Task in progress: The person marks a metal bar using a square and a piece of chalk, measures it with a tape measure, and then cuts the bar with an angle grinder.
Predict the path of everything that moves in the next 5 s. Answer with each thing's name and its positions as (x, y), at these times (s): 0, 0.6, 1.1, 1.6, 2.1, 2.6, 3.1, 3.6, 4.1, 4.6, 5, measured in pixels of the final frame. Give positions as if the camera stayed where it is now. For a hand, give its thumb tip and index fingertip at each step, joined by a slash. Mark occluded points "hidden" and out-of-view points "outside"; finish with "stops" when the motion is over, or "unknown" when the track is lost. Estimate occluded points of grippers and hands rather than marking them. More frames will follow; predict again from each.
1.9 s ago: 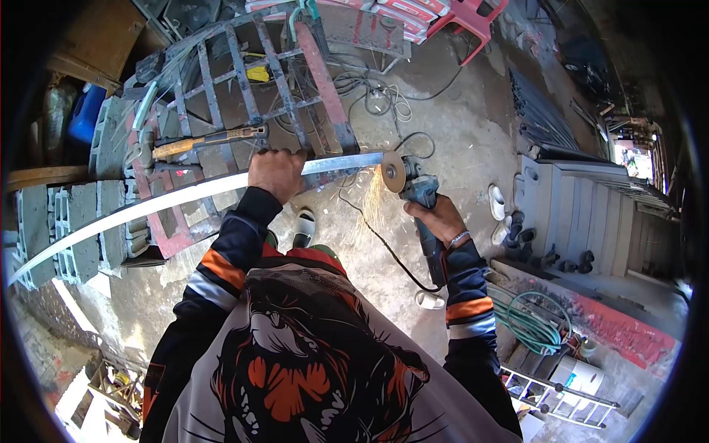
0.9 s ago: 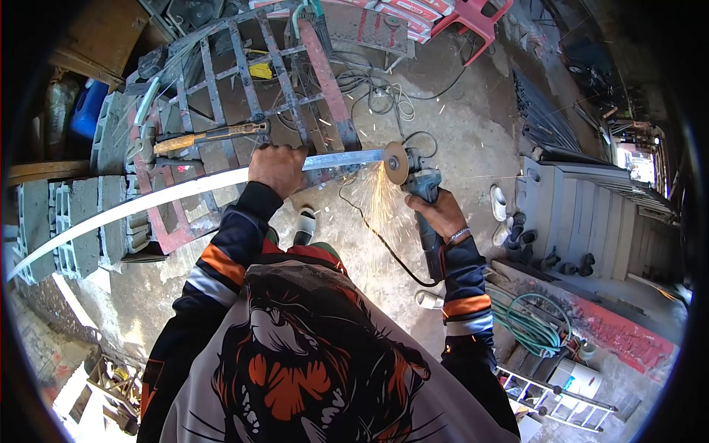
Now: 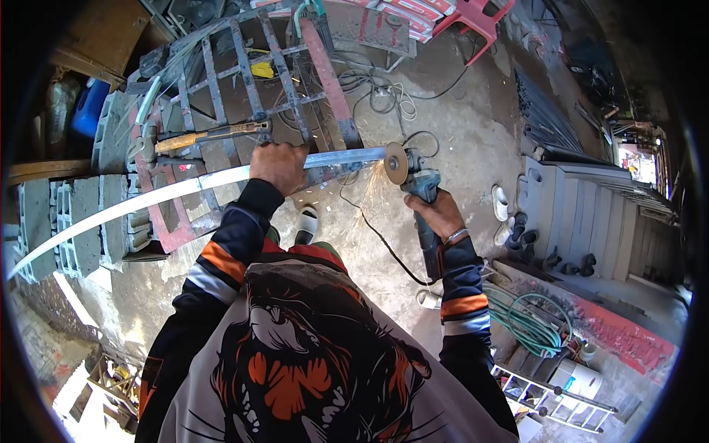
long silver metal bar: (188, 186) (188, 185) (189, 182) (183, 179) (179, 188) (175, 183) (162, 184) (139, 196) (189, 186) (210, 167) (222, 167)
angle grinder: (422, 197) (423, 192) (427, 201) (431, 214) (437, 236) (461, 216) (475, 156) (472, 137) (469, 131) (461, 134) (449, 137)
left hand: (302, 174)/(301, 156) (302, 171)/(300, 155) (301, 169)/(298, 152) (297, 162)/(300, 134) (301, 187)/(304, 149) (291, 168)/(301, 142) (297, 190)/(283, 160) (285, 158)/(271, 143) (282, 149)/(236, 179) (278, 146)/(265, 164) (281, 152)/(269, 144)
right hand: (406, 199)/(413, 204) (408, 192)/(414, 196) (413, 200)/(417, 207) (419, 212)/(421, 219) (428, 234)/(426, 238) (451, 210)/(452, 215) (470, 149)/(469, 148) (464, 138)/(458, 134) (464, 137)/(461, 135) (458, 145)/(455, 141) (450, 150)/(446, 142)

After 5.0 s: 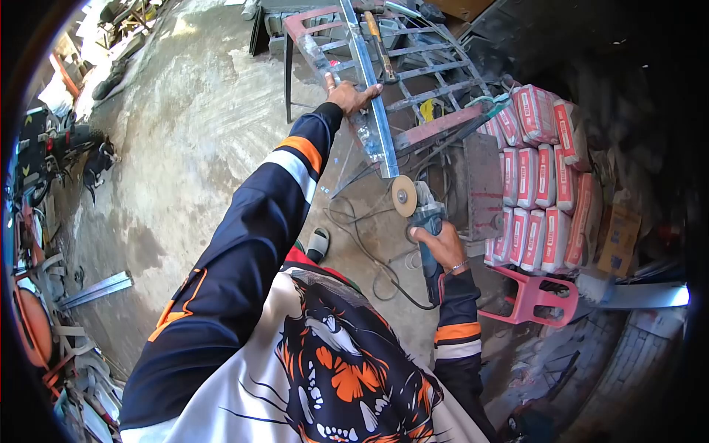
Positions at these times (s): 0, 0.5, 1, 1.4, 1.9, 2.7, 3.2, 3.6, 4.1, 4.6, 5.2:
angle grinder: (428, 229) (427, 225) (426, 225) (425, 224) (426, 223) (429, 218) stops
left hand: (374, 93)/(377, 89) (379, 91)/(378, 91) (370, 94)/(382, 89) (365, 94)/(382, 85) (369, 93)/(382, 85) (384, 95)/(379, 89) (383, 94)/(367, 93) (385, 93)/(360, 95) (366, 96)/(377, 84) stops
right hand: (416, 232)/(420, 233) (415, 227)/(421, 223) (415, 228)/(421, 224) (414, 226)/(423, 223) (415, 226)/(427, 225) (419, 219)/(430, 222) (416, 222)/(429, 222) (415, 220)/(426, 222) stops

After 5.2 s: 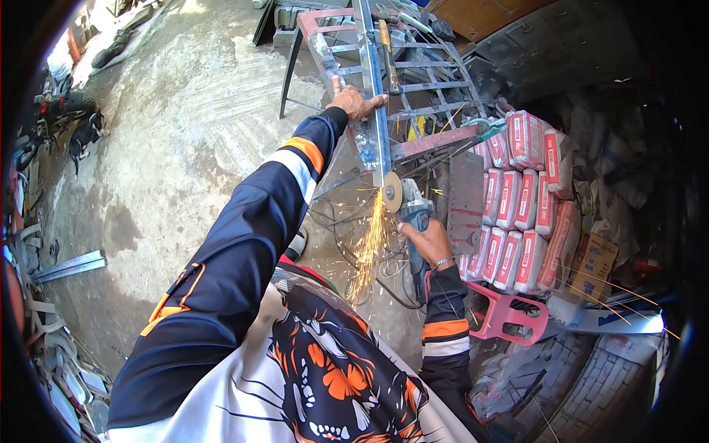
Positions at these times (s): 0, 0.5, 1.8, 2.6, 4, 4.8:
angle grinder: (415, 226) (414, 227) (415, 223) (414, 225) (414, 230) (429, 245)
left hand: (368, 103)/(380, 93) (369, 102)/(383, 93) (369, 104)/(381, 95) (388, 103)/(359, 98) (373, 103)/(382, 95) (388, 101)/(361, 97)
right hand: (403, 226)/(415, 230) (400, 229)/(411, 233) (402, 224)/(414, 227) (400, 228)/(413, 231) (402, 232)/(411, 231) (419, 243)/(420, 245)

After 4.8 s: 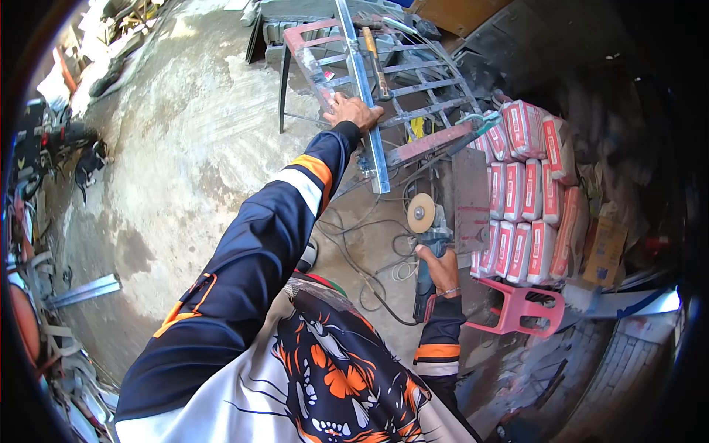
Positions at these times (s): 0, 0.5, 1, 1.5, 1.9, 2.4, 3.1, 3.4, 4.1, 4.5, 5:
long silver metal bar: (357, 64) (346, 40) (341, 20) (350, 49) (349, 51) (349, 55) (353, 66) (356, 73) stops
angle grinder: (432, 247) (431, 288) (425, 290) (433, 290) (438, 266) (444, 243) (430, 233) stops
left hand: (379, 108)/(353, 106) (363, 110)/(363, 107) (374, 86)/(376, 93) (376, 98)/(369, 98) (373, 100)/(355, 103) (375, 108)/(359, 121) (370, 105)/(358, 115) stops
right hand: (421, 246)/(423, 247) (424, 286)/(430, 279) (421, 283)/(422, 278) (425, 288)/(425, 282) (428, 265)/(427, 265) (433, 239)/(435, 242) (421, 235)/(425, 238) stops

